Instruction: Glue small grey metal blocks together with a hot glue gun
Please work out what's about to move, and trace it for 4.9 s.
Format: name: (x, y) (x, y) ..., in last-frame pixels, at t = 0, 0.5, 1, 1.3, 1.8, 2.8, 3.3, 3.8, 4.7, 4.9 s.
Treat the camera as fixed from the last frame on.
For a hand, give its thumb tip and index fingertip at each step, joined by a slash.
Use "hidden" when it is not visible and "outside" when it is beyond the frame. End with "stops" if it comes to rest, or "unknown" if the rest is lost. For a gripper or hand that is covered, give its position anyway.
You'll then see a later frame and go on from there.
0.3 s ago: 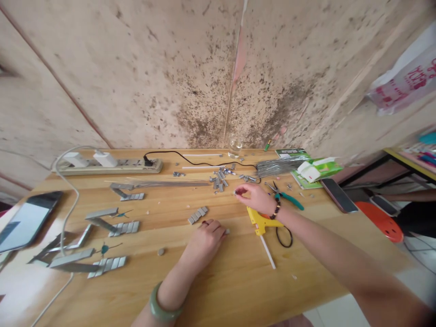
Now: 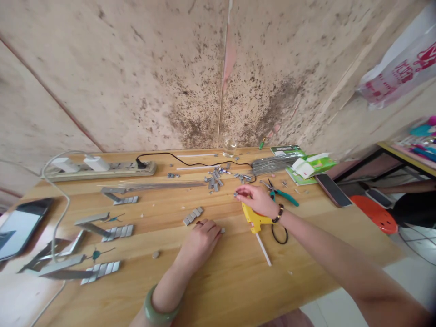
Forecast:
small grey metal block: (223, 230) (222, 230) (223, 230) (222, 229) (219, 233) (220, 239) stops
left hand: (220, 232)/(220, 234) (220, 231)/(219, 233) (220, 232)/(220, 232) (219, 231)/(219, 233) (217, 233)/(219, 235) (217, 239)/(218, 242) stops
right hand: (237, 196)/(234, 193) (222, 185)/(220, 181) (217, 185)/(217, 182) (219, 185)/(216, 184) (235, 240)/(233, 238) (228, 241)/(226, 244) stops

